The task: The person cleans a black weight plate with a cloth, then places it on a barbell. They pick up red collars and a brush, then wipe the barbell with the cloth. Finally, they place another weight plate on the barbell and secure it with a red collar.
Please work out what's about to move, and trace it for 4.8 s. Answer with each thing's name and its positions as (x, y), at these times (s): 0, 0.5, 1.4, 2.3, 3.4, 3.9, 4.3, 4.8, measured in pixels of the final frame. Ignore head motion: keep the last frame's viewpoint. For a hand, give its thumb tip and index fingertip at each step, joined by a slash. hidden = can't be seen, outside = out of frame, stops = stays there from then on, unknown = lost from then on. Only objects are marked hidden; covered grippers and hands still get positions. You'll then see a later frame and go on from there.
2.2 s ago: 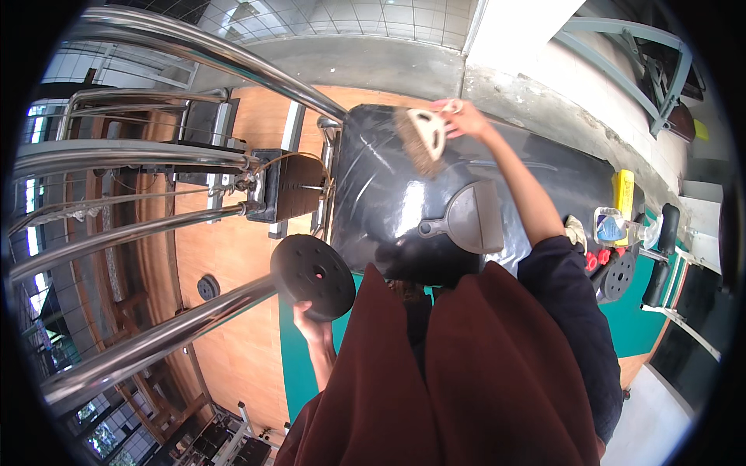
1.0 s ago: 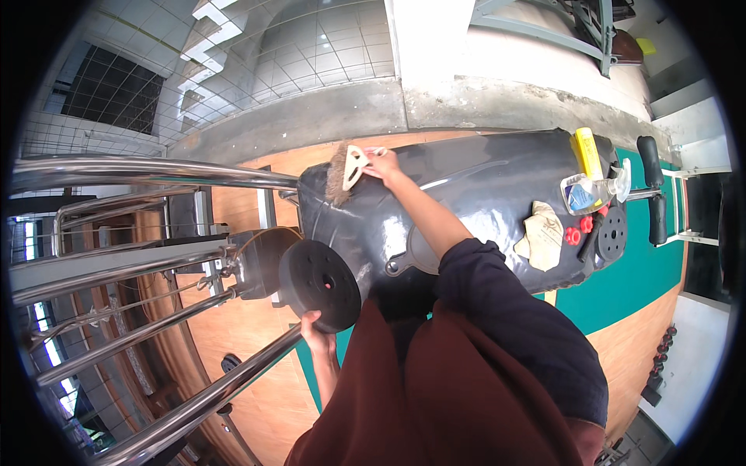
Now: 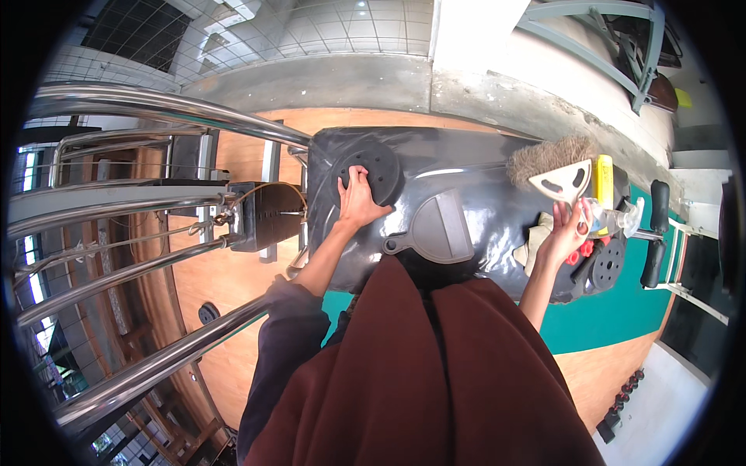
cream hand brush: (557, 175) (542, 252) (617, 223) (618, 230) stops
red star collar: (572, 256) (572, 256) (577, 258) (548, 239) (596, 271) (589, 280) (553, 250) (549, 241)
beige cloth: (535, 245) (535, 245) (535, 245) (542, 245) (608, 285) (587, 283) (598, 281) (574, 258)
left hand: (387, 209)/(362, 175) (384, 207)/(367, 170) (569, 271)/(578, 249) (537, 236)/(547, 221) (587, 272)/(587, 256) (582, 285)/(581, 272) (544, 244)/(537, 243) (540, 230)/(539, 214)
right hand: (579, 204)/(580, 199) (565, 280)/(561, 269) (611, 249)/(609, 245) (534, 241)/(535, 224) (606, 267)/(609, 243) (592, 253)/(576, 254) (609, 255)/(596, 255) (570, 242)/(575, 231)

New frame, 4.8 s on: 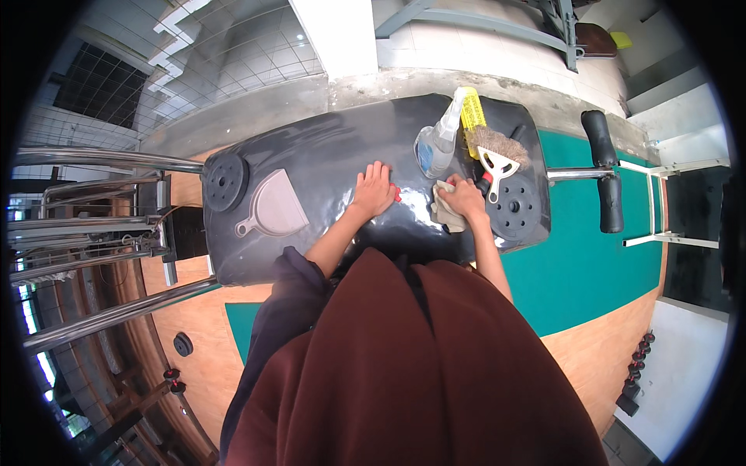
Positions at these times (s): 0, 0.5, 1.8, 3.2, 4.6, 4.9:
cream hand brush: (497, 157) (497, 157) (497, 157) (497, 157) (548, 240) (265, 241)
red star collar: (394, 193) (387, 178) stops
red star collar: hidden hidden (426, 199) (388, 193) stops
beige cloth: (448, 207) (437, 227) (444, 205) (427, 194) (434, 205) (434, 205)
black and red dumbbell bar: (488, 176) (488, 176) (488, 176) (488, 176) (345, 242) (266, 267)
left hand: (390, 186)/(386, 172) (418, 190)/(430, 190) (429, 198)/(426, 200) (459, 223)/(464, 193) (302, 294)/(320, 254) (256, 311)/(257, 284)
right hand: (440, 192)/(450, 181) (430, 200)/(430, 184) (447, 182)/(435, 185) (488, 181)/(504, 172) (596, 261)/(601, 243) (296, 220)/(294, 207)

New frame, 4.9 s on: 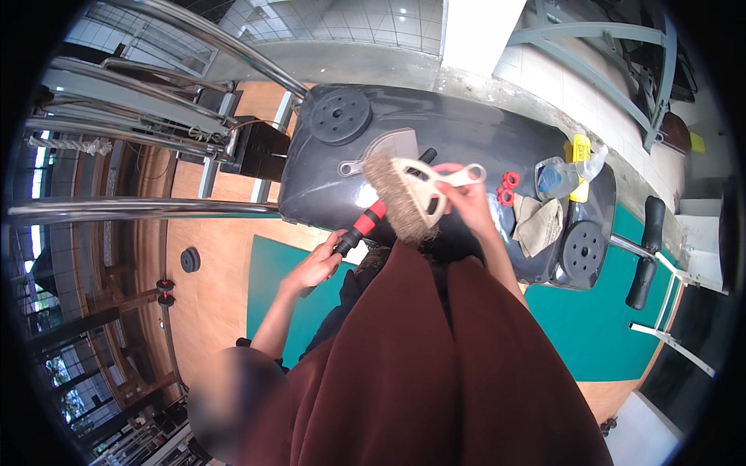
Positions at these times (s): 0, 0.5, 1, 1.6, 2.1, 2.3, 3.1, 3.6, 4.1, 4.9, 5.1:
cream hand brush: (413, 193) (378, 169) (415, 131) (352, 143) (352, 188) (365, 132) (548, 235) (575, 224) (591, 231) stops
black and red dumbbell bar: (371, 218) (337, 219) (322, 224) (350, 113) (338, 78) (341, 75) (359, 81) (489, 161) (499, 147) (519, 132) (523, 115)
clear spray bottle: (564, 177) (564, 177) (564, 177) (564, 177) (564, 177) (564, 177) (564, 177) (564, 177) (570, 173) (583, 170) (580, 180)
left hand: (340, 259)/(348, 231) (306, 262)/(315, 237) (292, 265)/(307, 240) (296, 161)/(349, 146) (313, 118)/(348, 108) (334, 112)/(351, 102) (356, 124)/(364, 107) (471, 190)/(474, 185) (483, 167)/(487, 171) (493, 140)/(502, 151) (496, 125)/(507, 138)
right hand: (443, 186)/(442, 173) (402, 149)/(398, 138) (430, 133)/(424, 124) (390, 170)/(374, 171) (389, 208)/(376, 203) (401, 169)/(391, 162) (553, 257)/(557, 256) (573, 246)/(576, 255) (581, 147)/(588, 143) (587, 138)/(580, 133) (574, 152)/(569, 144)

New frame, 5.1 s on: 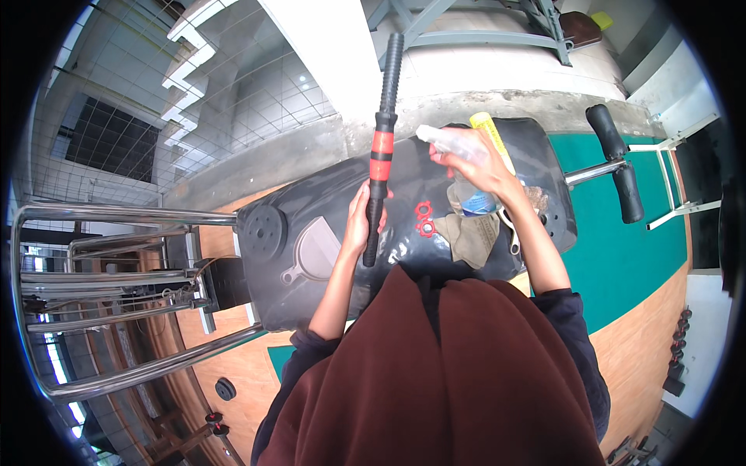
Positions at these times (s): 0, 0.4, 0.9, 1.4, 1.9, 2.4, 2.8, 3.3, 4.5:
beige cloth: (469, 236) (469, 236) (469, 236) (469, 236) (462, 235) (479, 235) (476, 161) (497, 179) (483, 127)
black and red dumbbell bar: (381, 156) (366, 124) (356, 115) (359, 157) (358, 164) (371, 177) (418, 218) (423, 239) (408, 210)
clear spray bottle: (469, 177) (457, 218) (473, 216) (473, 161) (473, 167) stops
left hand: (362, 184)/(384, 184) (352, 155)/(378, 147) (346, 147)/(374, 139) (356, 184)/(369, 172) (360, 191)/(368, 176) (366, 199)/(382, 190) (405, 235)/(416, 225) (397, 252)/(413, 267) (393, 242)/(391, 230)
right hand: (442, 159)/(437, 152) (431, 207)/(430, 196) (452, 200)/(446, 192) (463, 134)/(472, 125) (453, 232)/(465, 196) (482, 225)/(482, 216) (475, 166)/(516, 140) (499, 159)/(511, 129) (484, 105)/(502, 89)

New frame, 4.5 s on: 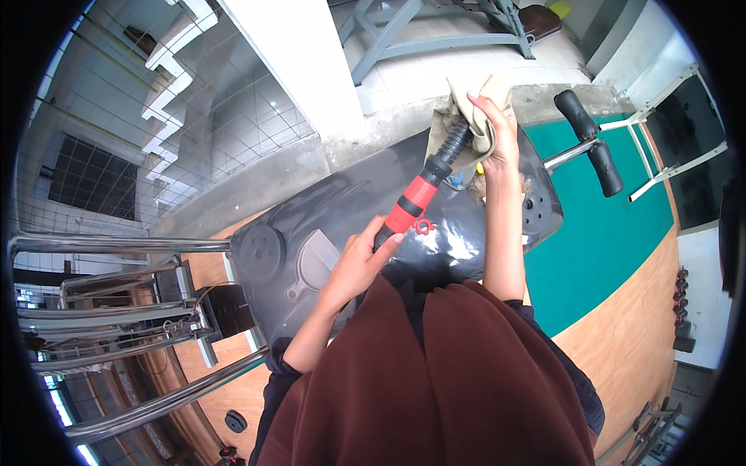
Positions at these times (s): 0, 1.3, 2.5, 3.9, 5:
beige cloth: (471, 119) (374, 208) (464, 249) (458, 268) (478, 266)
black and red dumbbell bar: (410, 205) (392, 230) (367, 242) (425, 202) (432, 184)
left hand: (400, 236)/(395, 226) (326, 98)/(316, 139) (160, 216)/(179, 245) (416, 161)/(413, 165) (413, 144)/(415, 149)
right hand: (468, 101)/(480, 85) (387, 229)/(356, 192) (463, 265)/(419, 251) (453, 272)/(460, 253) (473, 273)/(476, 263)

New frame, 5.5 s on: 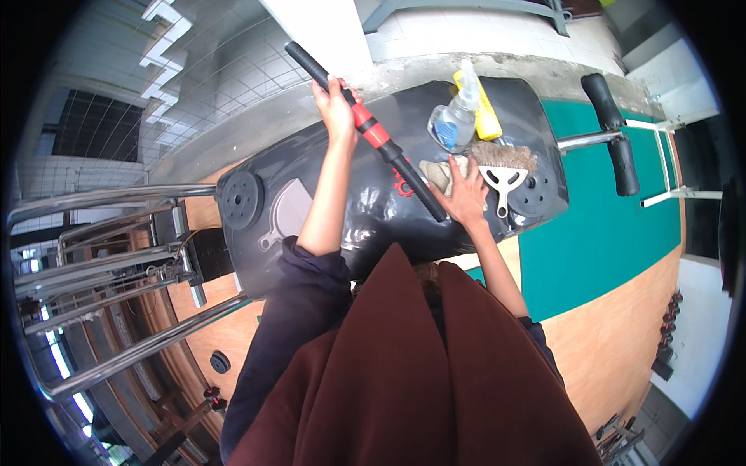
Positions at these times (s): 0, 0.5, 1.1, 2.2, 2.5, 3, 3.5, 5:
black and red dumbbell bar: (368, 126) (365, 161) (292, 168) (260, 212) (273, 205) (278, 175) (286, 180) (264, 197)
left hand: (332, 76)/(330, 76) (319, 116)/(320, 114) (303, 197)/(304, 179) (262, 239)/(258, 219) (238, 216)/(235, 198) (238, 208)/(231, 200) (250, 229)/(251, 224) (275, 212)/(275, 199)
right hand: (430, 187)/(456, 158) (390, 206)/(402, 192) (316, 240)/(322, 224) (262, 190)/(270, 182) (293, 166)/(297, 171) (298, 142)/(303, 153) (298, 142)/(304, 158) (345, 218)/(350, 211)

